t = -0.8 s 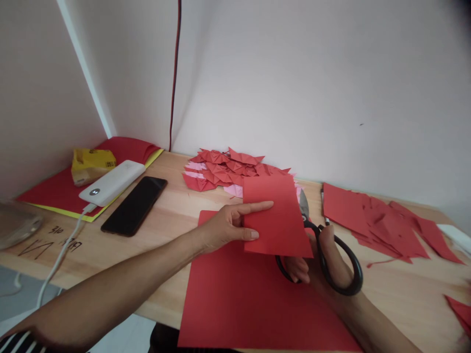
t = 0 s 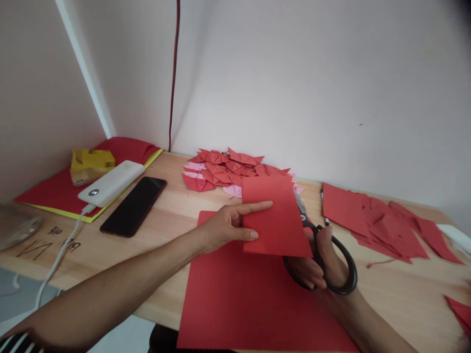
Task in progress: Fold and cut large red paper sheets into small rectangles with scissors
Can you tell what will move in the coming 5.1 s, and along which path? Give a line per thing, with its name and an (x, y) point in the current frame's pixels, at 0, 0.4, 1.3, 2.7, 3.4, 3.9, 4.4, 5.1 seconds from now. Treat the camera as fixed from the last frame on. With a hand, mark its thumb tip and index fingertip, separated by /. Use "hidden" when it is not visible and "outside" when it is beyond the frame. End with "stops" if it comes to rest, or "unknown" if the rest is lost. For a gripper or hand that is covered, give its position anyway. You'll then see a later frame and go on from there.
black-handled scissors: (315, 238) (315, 237) (314, 237) (316, 237) (320, 233) (320, 232) (311, 231) (301, 230)
small red paper rectangle: (274, 216) (273, 219) (274, 220) (276, 226) (277, 229) (277, 229) (275, 229) (266, 220)
left hand: (264, 239)/(272, 203) (264, 241)/(273, 208) (265, 242)/(275, 209) (265, 245)/(276, 212) (266, 248)/(277, 215) (266, 249)/(277, 216) (266, 249)/(276, 217) (253, 232)/(268, 210)
right hand: (328, 225)/(317, 275) (335, 226)/(300, 265) (331, 227)/(309, 270) (334, 225)/(307, 265) (333, 220)/(301, 253) (332, 224)/(313, 267) unknown

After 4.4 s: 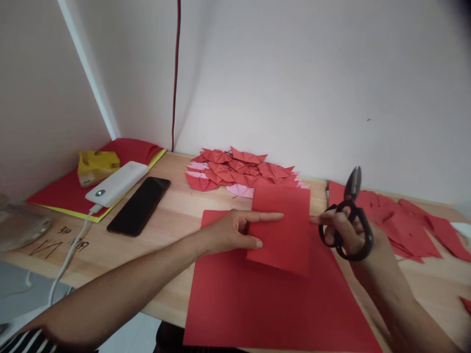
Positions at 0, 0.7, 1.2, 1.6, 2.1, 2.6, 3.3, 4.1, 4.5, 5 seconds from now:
black-handled scissors: (318, 230) (307, 229) (315, 223) (315, 222) (303, 241) stops
small red paper rectangle: (280, 228) (270, 219) (273, 211) (269, 211) (243, 180) (241, 177) (243, 180) (244, 183) (247, 185) (247, 186)
left hand: (272, 249)/(281, 216) (258, 231)/(272, 209) (268, 221)/(272, 215) (272, 235)/(275, 239) (254, 200)/(258, 203) (257, 199)/(256, 201) (260, 203)/(260, 205) (260, 205)/(263, 208) (262, 209)/(266, 214) (263, 209)/(265, 213)

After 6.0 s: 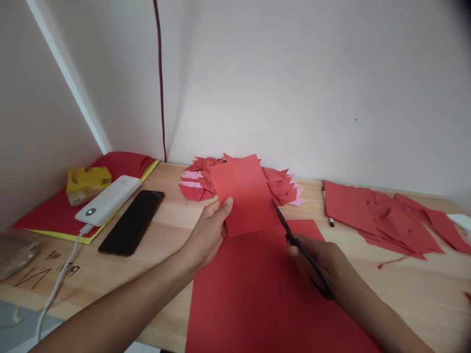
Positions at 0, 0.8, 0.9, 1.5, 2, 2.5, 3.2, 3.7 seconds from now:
black-handled scissors: (298, 247) (300, 247) (301, 247) (304, 249) (305, 247) stops
small red paper rectangle: (245, 196) (250, 200) (251, 200) (255, 204) (258, 206) (258, 208) (264, 214) (264, 214)
left hand: (235, 199)/(246, 197) (242, 203)/(250, 201) (242, 203)/(250, 200) (246, 206)/(254, 206) (248, 208)/(257, 210) (248, 208)/(258, 210) (253, 214)/(263, 214) (252, 215)/(264, 215)
right hand: (286, 245)/(304, 264) (289, 245)/(306, 266) (289, 245)/(308, 266) (292, 247)/(308, 269) (292, 244)/(306, 270) (290, 242)/(305, 269) (294, 242)/(307, 273) (296, 240)/(310, 274)

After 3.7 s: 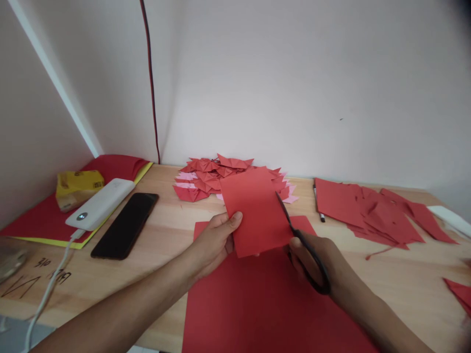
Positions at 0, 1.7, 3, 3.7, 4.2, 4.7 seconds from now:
small red paper rectangle: (256, 212) (267, 226) (263, 231) (264, 236) (267, 238) (267, 238)
left hand: (245, 213)/(256, 213) (255, 224)/(267, 228) (243, 211)/(250, 208) (245, 215)/(251, 215) (248, 219)/(252, 226) (249, 220)/(253, 225)

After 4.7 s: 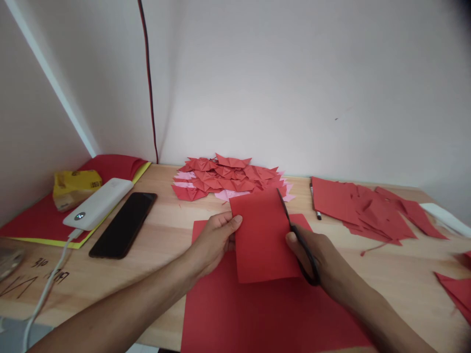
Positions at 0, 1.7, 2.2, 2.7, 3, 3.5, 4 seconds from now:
black-handled scissors: (297, 235) (337, 250) (336, 256) stops
small red paper rectangle: (265, 235) (252, 221) (259, 228) (310, 202) (332, 190) (326, 194) (326, 194)
left hand: (247, 218)/(251, 223) (236, 205)/(240, 206) (243, 212)/(248, 215) (245, 215)/(249, 220) (250, 227)/(256, 229) (240, 226)/(242, 222) (237, 222)/(240, 221)
right hand: (283, 232)/(301, 253) (331, 247)/(358, 268) (296, 245)/(296, 245) unknown

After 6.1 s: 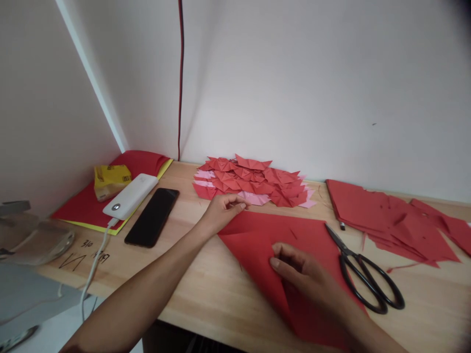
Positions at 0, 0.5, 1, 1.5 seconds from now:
right hand: (269, 259)/(275, 267) (273, 250)/(285, 263) (279, 245)/(290, 260) (280, 239)/(286, 255)

